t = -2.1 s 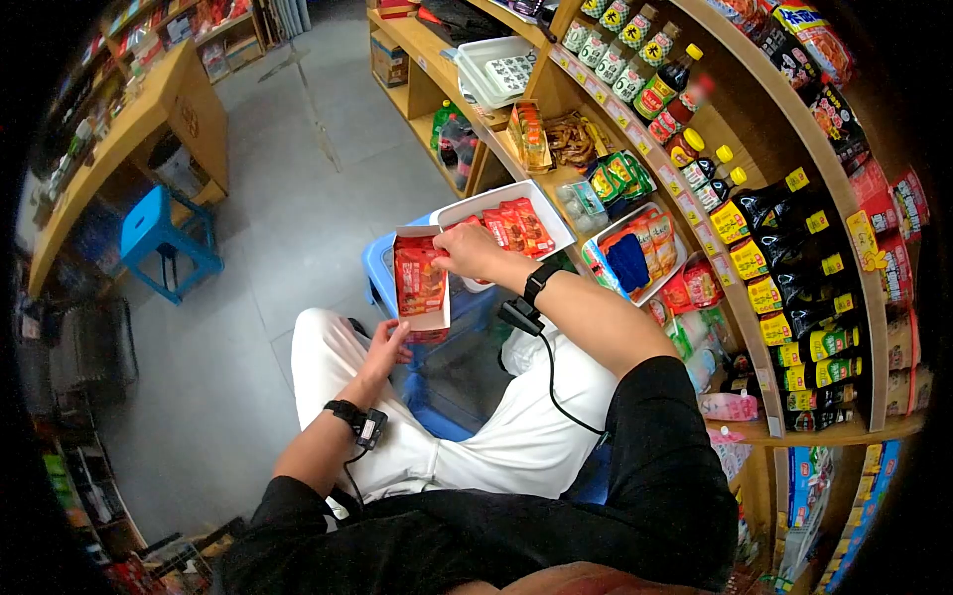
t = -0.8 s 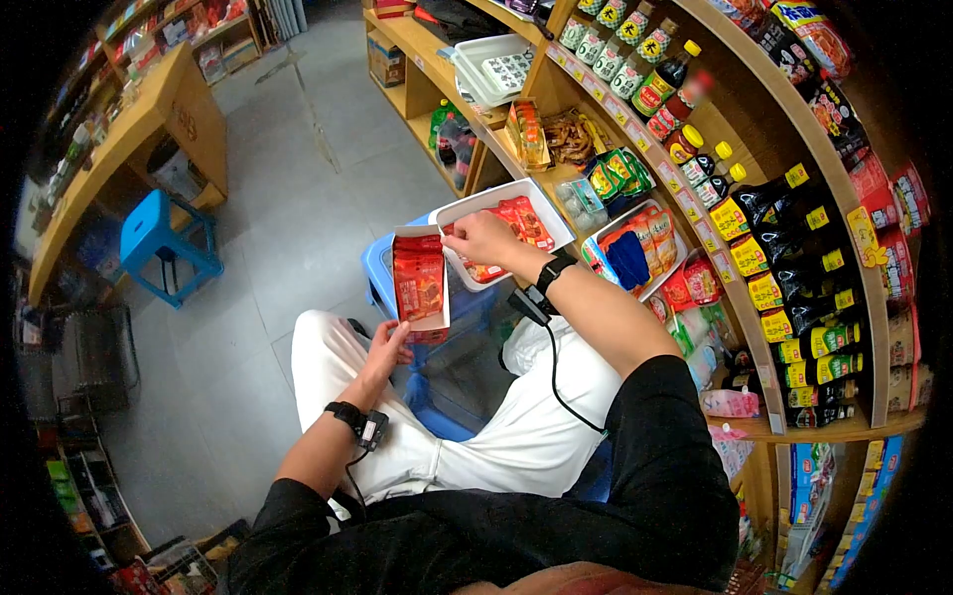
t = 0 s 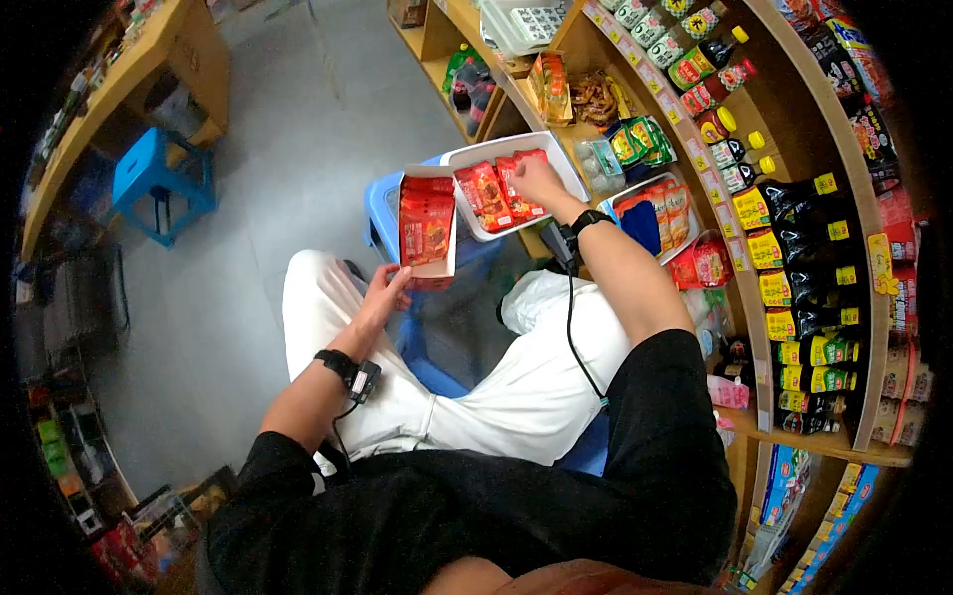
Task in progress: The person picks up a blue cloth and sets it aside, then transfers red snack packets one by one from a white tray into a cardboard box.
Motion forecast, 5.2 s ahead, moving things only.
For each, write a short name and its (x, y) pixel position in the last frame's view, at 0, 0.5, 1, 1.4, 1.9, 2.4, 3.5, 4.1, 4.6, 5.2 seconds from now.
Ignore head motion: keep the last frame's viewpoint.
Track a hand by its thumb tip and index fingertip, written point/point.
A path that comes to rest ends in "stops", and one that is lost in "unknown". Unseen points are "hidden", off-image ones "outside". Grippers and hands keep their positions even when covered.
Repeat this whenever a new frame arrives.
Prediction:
red snack packet: hidden hidden (481, 191) (483, 188) (491, 184) (504, 185) (527, 172) (484, 184) (446, 207) (432, 226)
right hand: (510, 175)/(519, 175) (493, 197)/(509, 191) (482, 211)/(490, 202) (486, 204)/(498, 199) (516, 172)/(514, 162) (517, 170)/(521, 182) (523, 153)/(531, 143) (487, 155)/(488, 150) (462, 187)/(469, 179) (450, 201)/(455, 191)

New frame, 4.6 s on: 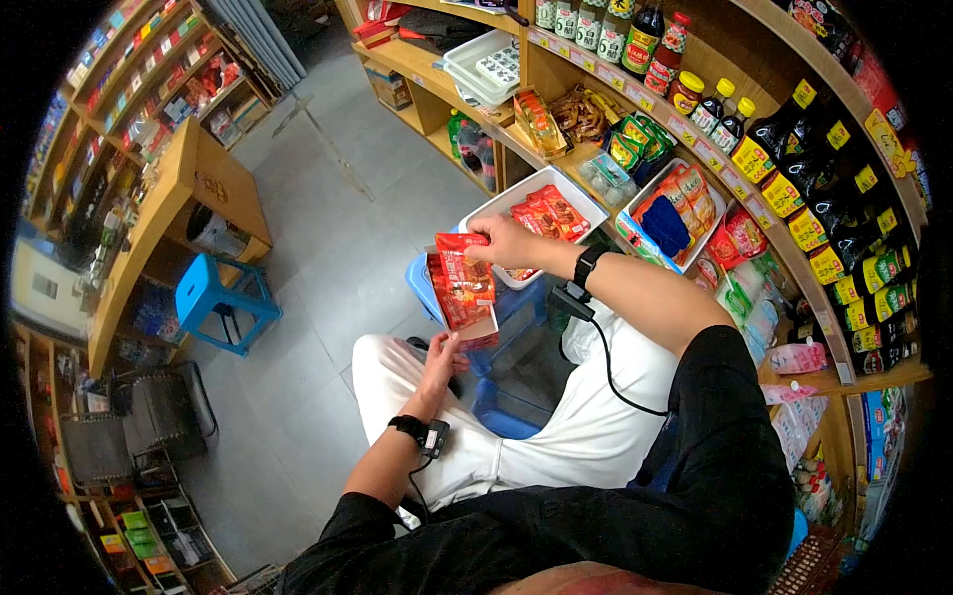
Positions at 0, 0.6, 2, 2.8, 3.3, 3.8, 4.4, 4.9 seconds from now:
red snack packet: (466, 269) (460, 289) (469, 309) stops
right hand: (470, 249)/(476, 239) (464, 264)/(468, 254) (479, 281)/(483, 277) (472, 261)/(486, 257) (497, 220)/(509, 226) (523, 237)/(533, 229) (514, 250)/(524, 240) (507, 260)/(519, 251)

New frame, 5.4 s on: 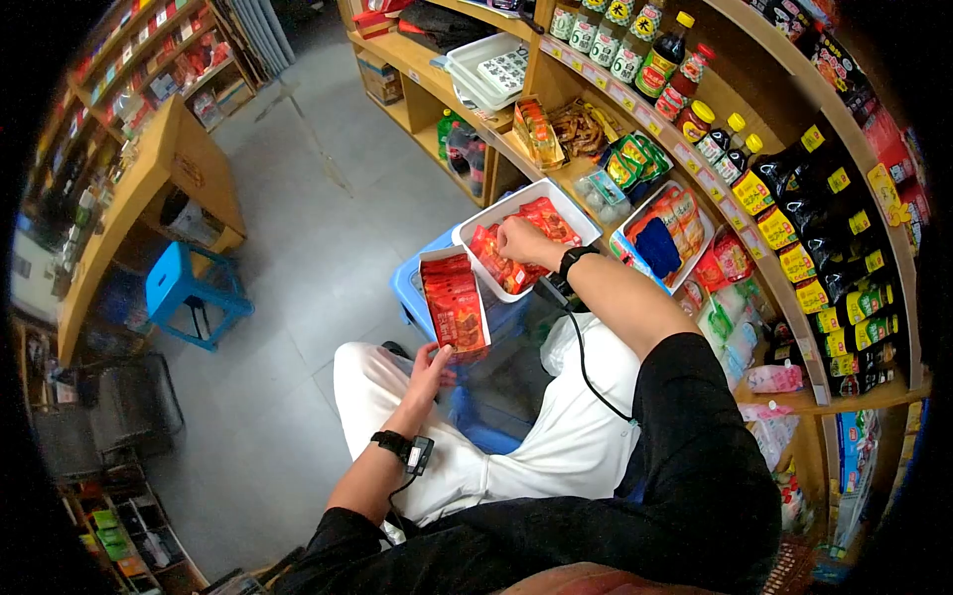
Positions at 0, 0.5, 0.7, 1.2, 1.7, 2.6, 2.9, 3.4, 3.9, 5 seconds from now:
red snack packet: (494, 250) (511, 226) (516, 227) (515, 212) (513, 215) (459, 270) (448, 288) (454, 310) (458, 324) (458, 326)
right hand: (504, 246)/(506, 246) (531, 222)/(522, 219) (537, 221)/(534, 222) (536, 209)/(528, 197) (530, 216)/(518, 209) (466, 252)/(459, 253) (461, 272)/(462, 271) (465, 297)/(471, 288) stops

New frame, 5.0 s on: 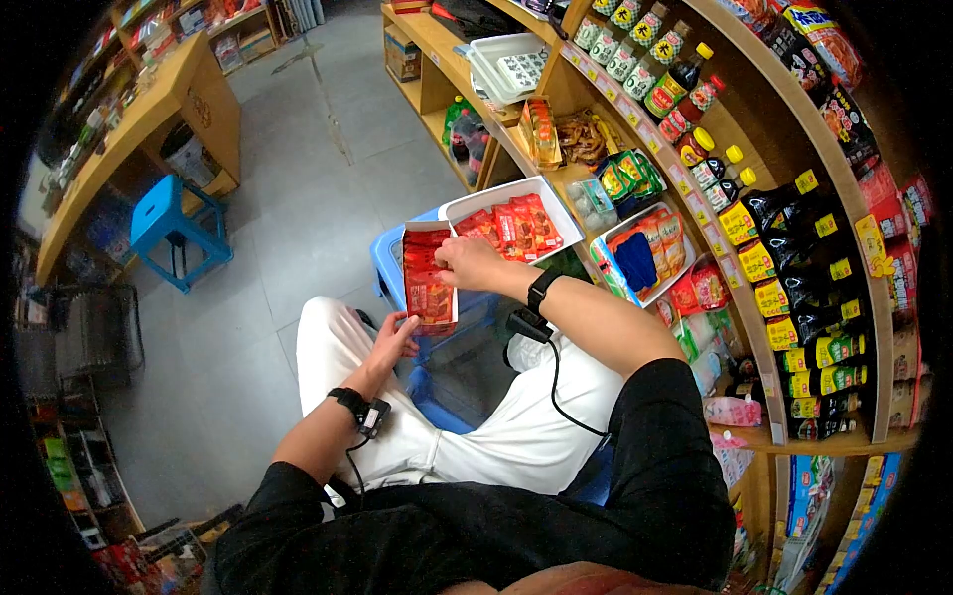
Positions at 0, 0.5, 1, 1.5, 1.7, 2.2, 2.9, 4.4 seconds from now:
red snack packet: hidden hidden hidden hidden hidden (512, 220) (512, 222) (454, 232)
right hand: (443, 272)/(450, 262) (453, 220)/(468, 225) (504, 222)/(513, 221) (502, 243)/(513, 231) (496, 252)/(510, 236) (496, 247)/(514, 223) (505, 232)/(529, 215) (469, 187)/(464, 195)

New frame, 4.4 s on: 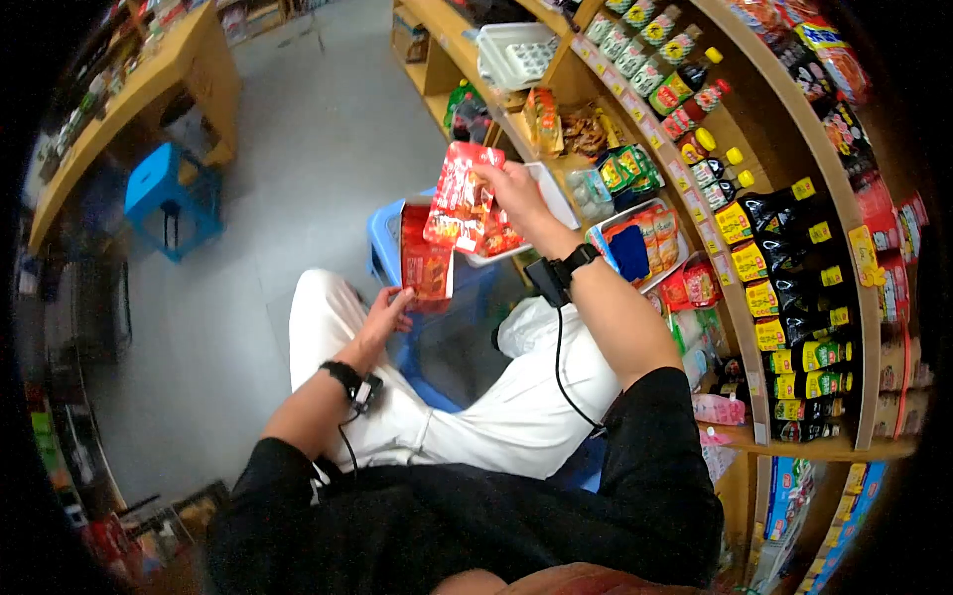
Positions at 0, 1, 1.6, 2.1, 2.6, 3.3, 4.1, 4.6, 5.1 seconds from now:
red snack packet: (462, 198) (433, 227) (430, 244) (430, 255) (429, 262) stops
right hand: (481, 154)/(475, 162) (449, 199)/(454, 196) (446, 220)/(451, 210) (451, 227)/(459, 222) (454, 233)/(459, 230) (458, 230)/(460, 228) (500, 174)/(504, 177) (516, 209)/(523, 207) (495, 235)/(502, 220)

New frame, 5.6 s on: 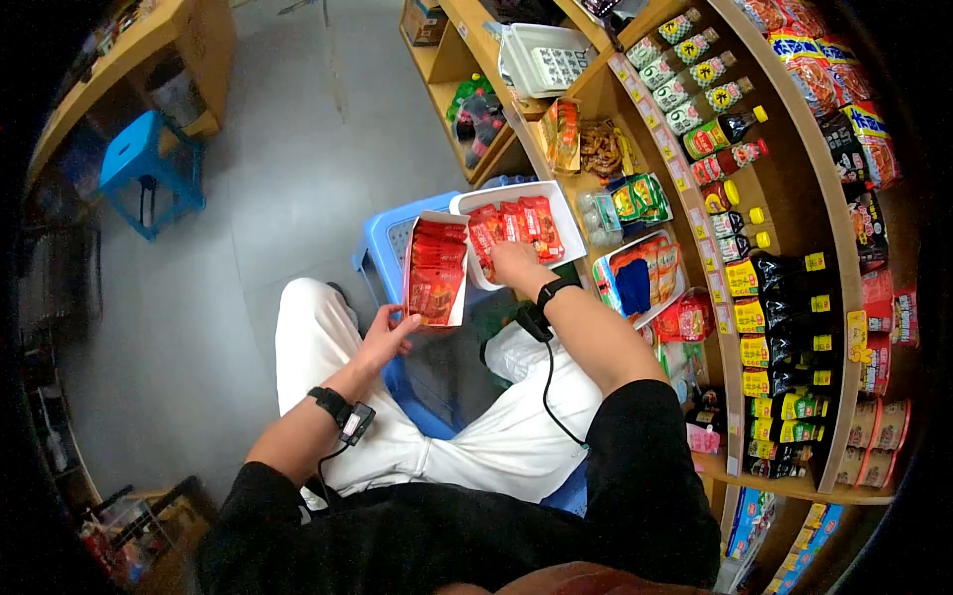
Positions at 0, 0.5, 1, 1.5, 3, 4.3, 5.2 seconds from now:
red snack packet: hidden hidden (485, 241) (495, 240) (567, 182) (508, 222) (453, 277)
right hand: (501, 261)/(502, 260) (481, 251)/(485, 248) (488, 252)/(501, 238) (488, 262)/(505, 243) (569, 184)/(561, 176) (529, 200)/(520, 204) (469, 256)/(472, 253)

